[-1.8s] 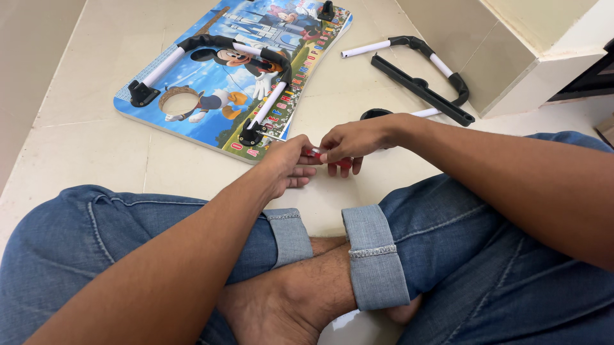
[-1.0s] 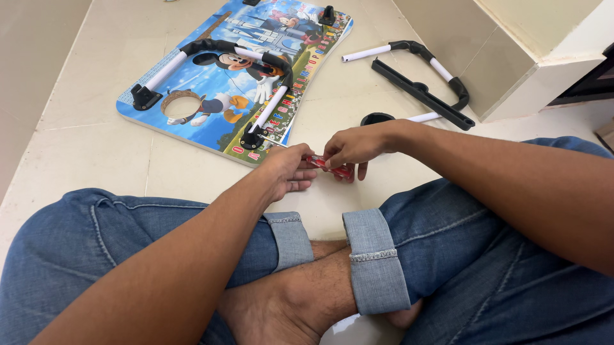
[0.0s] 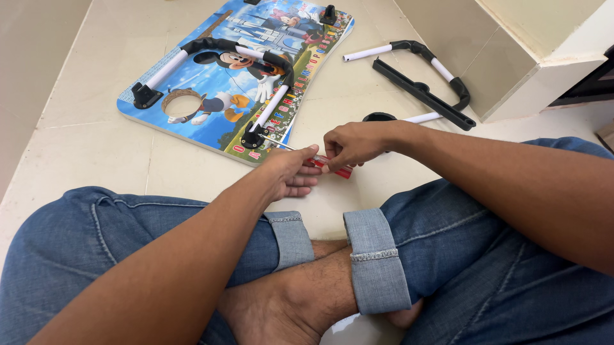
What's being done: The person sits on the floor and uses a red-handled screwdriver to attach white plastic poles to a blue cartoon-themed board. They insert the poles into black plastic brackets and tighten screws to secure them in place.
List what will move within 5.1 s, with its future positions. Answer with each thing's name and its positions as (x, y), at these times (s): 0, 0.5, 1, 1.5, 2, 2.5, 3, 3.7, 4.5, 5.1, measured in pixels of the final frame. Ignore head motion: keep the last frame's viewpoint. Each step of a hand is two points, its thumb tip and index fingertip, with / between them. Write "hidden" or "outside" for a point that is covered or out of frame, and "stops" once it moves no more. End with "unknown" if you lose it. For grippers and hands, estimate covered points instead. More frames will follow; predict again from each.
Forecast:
right hand: (327, 172)/(342, 163) (331, 164)/(342, 162) (321, 161)/(335, 167) (321, 170)/(339, 159) (326, 168)/(340, 162) (323, 161)/(336, 170) (323, 170)/(338, 158) (323, 169)/(326, 147) (319, 164)/(335, 164) (324, 173)/(333, 151)

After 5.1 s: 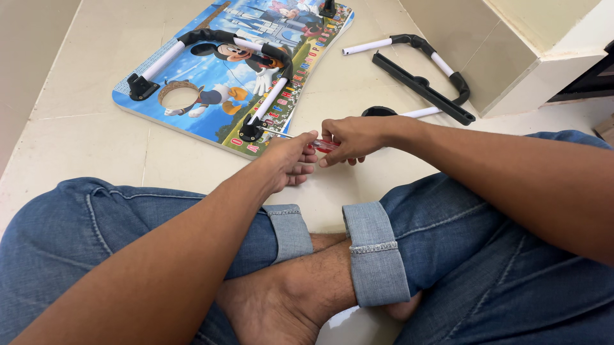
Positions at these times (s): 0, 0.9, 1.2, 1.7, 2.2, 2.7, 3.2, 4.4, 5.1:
right hand: (323, 167)/(332, 144) (315, 155)/(323, 144) (320, 153)/(326, 165) (321, 155)/(331, 145) (322, 161)/(331, 147) (320, 154)/(329, 157) (319, 153)/(327, 158) (322, 160)/(333, 154) (318, 153)/(329, 160)

